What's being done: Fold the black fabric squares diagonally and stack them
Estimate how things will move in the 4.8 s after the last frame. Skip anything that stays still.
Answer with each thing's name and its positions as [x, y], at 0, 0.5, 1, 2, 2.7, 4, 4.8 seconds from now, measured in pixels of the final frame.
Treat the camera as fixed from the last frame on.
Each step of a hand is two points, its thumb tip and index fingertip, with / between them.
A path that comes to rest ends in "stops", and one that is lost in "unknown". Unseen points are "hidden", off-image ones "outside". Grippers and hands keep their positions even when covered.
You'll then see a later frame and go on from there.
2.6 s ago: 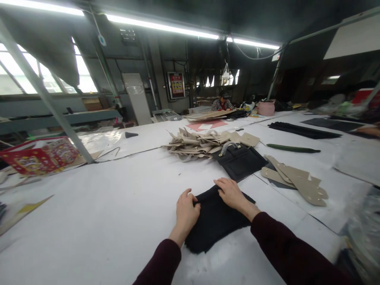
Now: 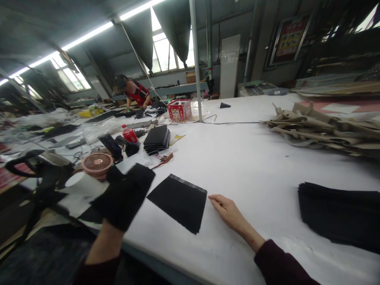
black fabric piece: hidden [270, 269] [257, 254] [253, 244] [252, 241] [251, 244] [257, 254]
right hand: [212, 200]/[208, 200] [261, 224]/[257, 228] [249, 211]/[242, 207] [246, 216]/[240, 205] [246, 217]/[239, 204] [248, 216]/[239, 207] [255, 222]/[247, 216]

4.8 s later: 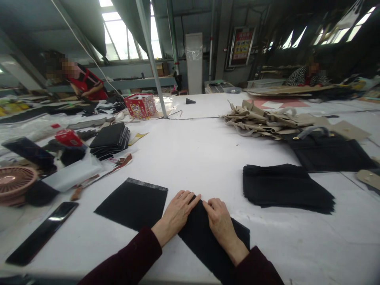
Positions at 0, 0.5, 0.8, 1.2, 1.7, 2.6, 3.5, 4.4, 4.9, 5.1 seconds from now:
left hand: [187, 207]/[201, 197] [194, 211]/[205, 201] [195, 211]/[206, 202] [196, 211]/[207, 201] [198, 215]/[213, 206] [210, 222]/[225, 214] [217, 229]/[238, 222] [219, 231]/[243, 225] [214, 227]/[228, 218] [197, 216]/[212, 207]
right hand: [208, 208]/[202, 204] [214, 212]/[208, 206] [217, 215]/[211, 208] [218, 214]/[211, 209] [225, 220]/[218, 214] [237, 229]/[229, 220] [248, 239]/[240, 227] [263, 245]/[250, 227] [240, 240]/[232, 220] [252, 247]/[242, 228]

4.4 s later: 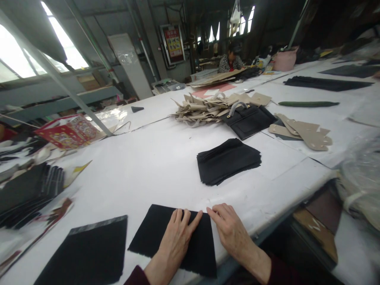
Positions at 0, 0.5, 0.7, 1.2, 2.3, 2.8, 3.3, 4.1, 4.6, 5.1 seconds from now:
black fabric piece: [177, 237] [175, 239] [176, 239] [181, 233] [227, 159] [207, 167] stops
black fabric piece: [88, 253] [88, 253] [88, 253] [88, 253] [88, 253] [88, 253] [91, 255] [66, 283] outside [186, 238]
left hand: [185, 228]/[203, 210] [179, 228]/[190, 211] [161, 227]/[175, 209] [171, 218]/[171, 222] [210, 156]/[207, 151] [129, 220]/[130, 217] [101, 246]/[111, 242] unknown
right hand: [217, 219]/[205, 210] [203, 225]/[192, 212] [213, 225]/[202, 213] [199, 220]/[186, 204] [228, 146]/[223, 142] unknown

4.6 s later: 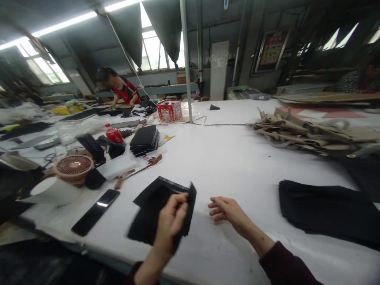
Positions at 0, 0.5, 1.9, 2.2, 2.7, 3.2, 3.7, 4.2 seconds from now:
black fabric piece: [159, 220] [254, 259] [242, 239] [242, 238] [241, 238] [242, 241] [246, 249] [247, 251]
left hand: [187, 204]/[188, 202] [236, 231]/[242, 223] [228, 214]/[235, 204] [228, 214]/[234, 205] [229, 214]/[233, 203] [225, 212]/[235, 205] [227, 215]/[237, 206] [227, 218]/[241, 210]
right hand: [214, 197]/[209, 202] [247, 218]/[245, 219] [241, 218]/[234, 208] [240, 218]/[233, 209] [240, 218]/[232, 209] [241, 218]/[233, 210] [246, 220]/[239, 213] [255, 229]/[246, 219]

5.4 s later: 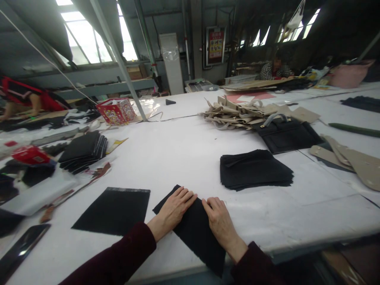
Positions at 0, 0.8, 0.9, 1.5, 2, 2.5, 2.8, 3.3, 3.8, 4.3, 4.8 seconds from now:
black fabric piece: [195, 224] [196, 225] [195, 226] [194, 226] [194, 225] [193, 224] [192, 224] [193, 224] [193, 224] [197, 228] [217, 217]
left hand: [187, 206]/[199, 197] [193, 209]/[206, 201] [194, 210]/[207, 202] [197, 213]/[211, 205] [201, 216]/[215, 208] [202, 218]/[220, 211] [204, 220]/[223, 212] [203, 220]/[225, 214] [187, 212]/[205, 202] [184, 194]/[186, 190] unknown
right hand: [207, 208]/[201, 201] [213, 212]/[207, 204] [215, 214]/[208, 206] [220, 218]/[213, 209] [223, 221]/[218, 212] [226, 224]/[221, 214] [229, 225]/[224, 215] [237, 230]/[230, 220] [226, 227]/[217, 210] [230, 219]/[222, 211] [242, 218]/[231, 208]

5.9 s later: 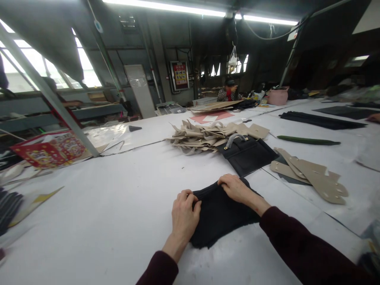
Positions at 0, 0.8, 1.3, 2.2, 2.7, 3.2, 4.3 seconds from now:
black fabric piece: [220, 212] [224, 211] [205, 212] stops
left hand: [197, 202]/[197, 203] [198, 195]/[201, 189] [161, 228]/[159, 217] outside outside outside outside
right hand: [225, 185]/[219, 186] [218, 188]/[212, 181] unknown

